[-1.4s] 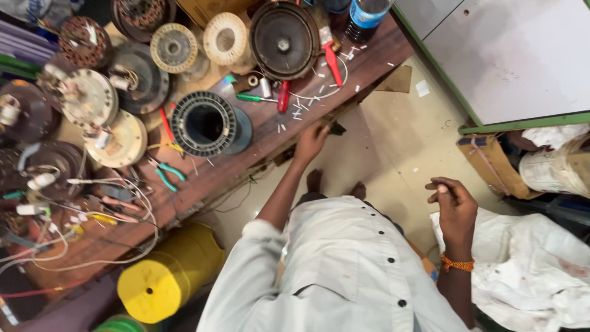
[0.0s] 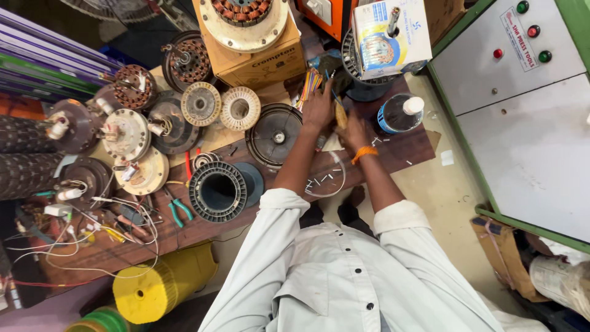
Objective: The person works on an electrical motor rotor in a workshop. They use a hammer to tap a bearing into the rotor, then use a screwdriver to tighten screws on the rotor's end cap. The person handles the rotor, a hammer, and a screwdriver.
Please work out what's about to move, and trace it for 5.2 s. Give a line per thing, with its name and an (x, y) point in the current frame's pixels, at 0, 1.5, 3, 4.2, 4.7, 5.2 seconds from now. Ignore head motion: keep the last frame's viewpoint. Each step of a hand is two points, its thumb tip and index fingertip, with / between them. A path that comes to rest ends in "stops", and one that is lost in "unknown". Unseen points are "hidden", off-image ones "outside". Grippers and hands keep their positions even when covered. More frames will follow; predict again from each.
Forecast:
blue-headed hammer with wooden handle: (339, 109) (357, 154) (352, 152) (570, 327) outside outside
white and blue cardboard box: (391, 37) (406, 34) outside outside stops
left hand: (337, 96)/(333, 63) (417, 26)/outside outside (433, 207)/(441, 199) (561, 217)/(561, 218) outside
right hand: (333, 123)/(347, 94) (361, 175)/(356, 173) (347, 174)/(356, 173) outside/(550, 276) outside outside

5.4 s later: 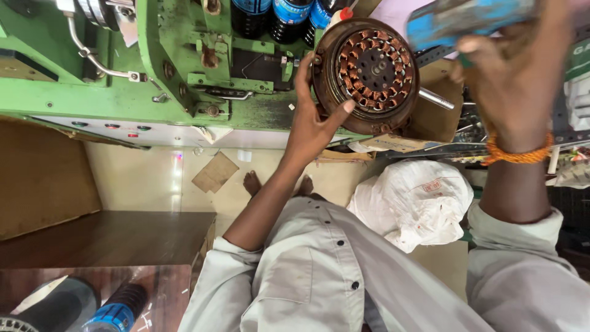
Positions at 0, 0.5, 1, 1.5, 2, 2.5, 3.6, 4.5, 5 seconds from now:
blue-headed hammer with wooden handle: (470, 23) (406, 50) (415, 58) (419, 51) (422, 57) (454, 132) (382, 158) (289, 194) (234, 271)
copper-wound motor rotor in brown housing: (369, 74) (361, 76) (361, 76) (359, 78) (358, 75) (358, 73) (367, 59) hidden hidden
left hand: (354, 102)/(307, 50) (351, 106)/(306, 63) (344, 98)/(294, 58) (331, 84)/(294, 54) (322, 62)/(283, 28) (346, 67)/(363, 53) (377, 68)/(325, 41) (221, 303)/(214, 301) outside
right hand: (447, 48)/outside (412, 58)/outside (425, 81)/(429, 17) (429, 78)/(446, 3) (429, 82)/(451, 15) (454, 148)/(491, 118) (385, 160)/(396, 137) (301, 202)/(274, 178) (216, 278)/(211, 266)

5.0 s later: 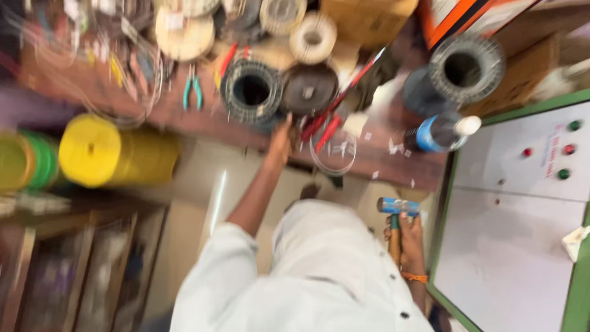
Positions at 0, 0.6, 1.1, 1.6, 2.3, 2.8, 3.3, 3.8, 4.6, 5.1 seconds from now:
blue-headed hammer with wooden handle: (395, 226) (383, 164) (381, 167) (386, 169) (386, 154) (387, 163) (387, 163) (387, 163) (387, 163) hidden
round brown motor end cover: (309, 89) (341, 109) (382, 86) stops
small steel ball bearing: hidden hidden hidden hidden hidden (311, 154) (308, 147) (373, 126) (525, 254) outside
left hand: (291, 106)/(298, 122) (330, 119)/(328, 132) (342, 102)/(341, 116) (307, 117)/(304, 110) (313, 100)/(312, 94) (301, 147)/(308, 135) (294, 143)/(308, 132) (362, 133)/(374, 121) (516, 263)/(540, 245) outside
right hand: (401, 211)/(404, 205) (378, 132)/(401, 116) (383, 143)/(402, 133) (389, 149)/(406, 141) (392, 143)/(400, 135) (335, 107)/(332, 98) (346, 122)/(345, 128) (450, 282)/(455, 274) outside outside

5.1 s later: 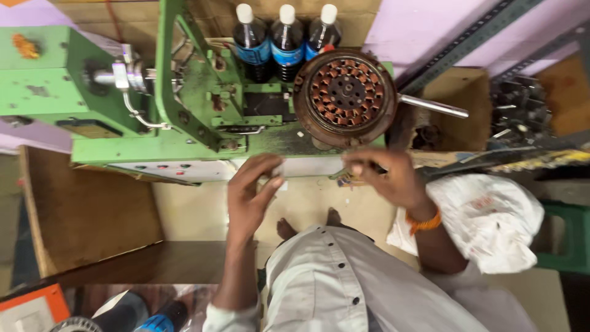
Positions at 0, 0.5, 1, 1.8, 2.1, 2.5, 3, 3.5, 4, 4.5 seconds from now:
blue-headed hammer with wooden handle: hidden hidden hidden outside outside outside (273, 285) (516, 173) (402, 38) (386, 34)
small steel ball bearing: (276, 171) (341, 86) (342, 86) hidden hidden hidden hidden (350, 82) stops
left hand: (282, 182)/(280, 160) (338, 103)/(343, 77) (334, 105)/(340, 83) (248, 329)/(264, 308) outside/(260, 330) outside outside (243, 240)/(246, 233) (338, 125)/(318, 99) (357, 131)/(343, 102)
right hand: (354, 165)/(349, 153) (393, 190)/(390, 181) (385, 187)/(380, 182) (301, 242)/(294, 241) (248, 297)/(242, 295) outside/(173, 323) (282, 288)/(272, 254) (509, 169)/(531, 133) (404, 60)/(418, 17) (395, 69)/outside

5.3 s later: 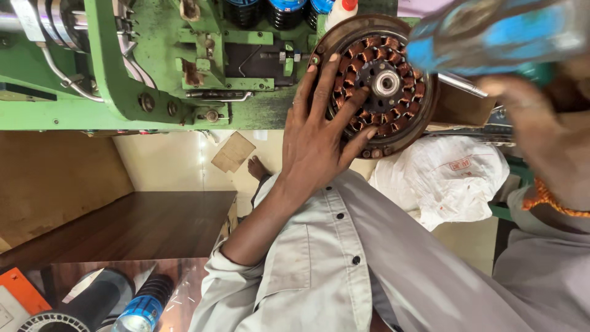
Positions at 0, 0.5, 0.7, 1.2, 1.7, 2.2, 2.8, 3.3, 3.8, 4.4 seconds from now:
blue-headed hammer with wooden handle: (502, 39) (527, 43) (424, 76) (419, 73) (426, 69) (423, 71) (478, 118) (401, 163) (398, 164) (330, 149)
copper-wound motor rotor in brown housing: (376, 85) (374, 84) (373, 85) (368, 80) (365, 81) (361, 81) (363, 84) (355, 88) (362, 85) (372, 69)
left hand: (372, 128)/(363, 91) (368, 126)/(361, 91) (368, 123)/(359, 91) (364, 119)/(355, 89) (359, 120)/(351, 88) (360, 121)/(352, 89) (347, 127)/(319, 67) (334, 104)/(370, 72) (378, 115)/(356, 104) (199, 329)/outside
right hand: (444, 106)/(489, 17) (453, 110)/(503, 28) (423, 105)/(446, 32) (433, 105)/(456, 38) (428, 103)/(452, 23) (423, 109)/(452, 22) (482, 137)/(503, 83) (402, 169)/(417, 148) (399, 164)/(411, 147) (327, 152)/(321, 138)

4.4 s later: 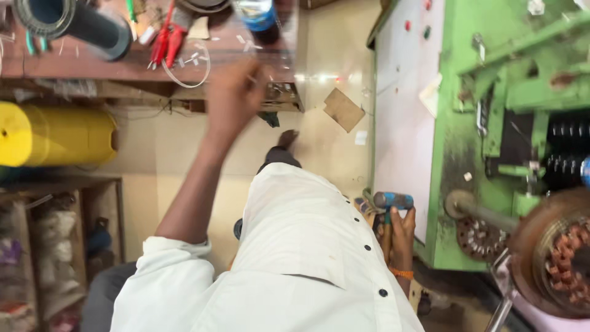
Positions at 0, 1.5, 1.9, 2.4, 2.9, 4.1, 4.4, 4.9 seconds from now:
blue-headed hammer with wooden handle: (391, 210) (266, 99) stops
round brown motor end cover: hidden outside (209, 47) (407, 263) (568, 259) (561, 255) stops
left hand: (265, 73)/(259, 77) outside (192, 5)/outside (402, 195)/(411, 190) outside (560, 194)/(539, 190) (579, 193)/(557, 195) (550, 185)/(532, 183)
right hand: (390, 208)/(399, 201) (261, 122)/(264, 114) (288, 217)/(329, 217) (373, 304)/(422, 299) (564, 318)/outside outside outside (553, 262)/outside

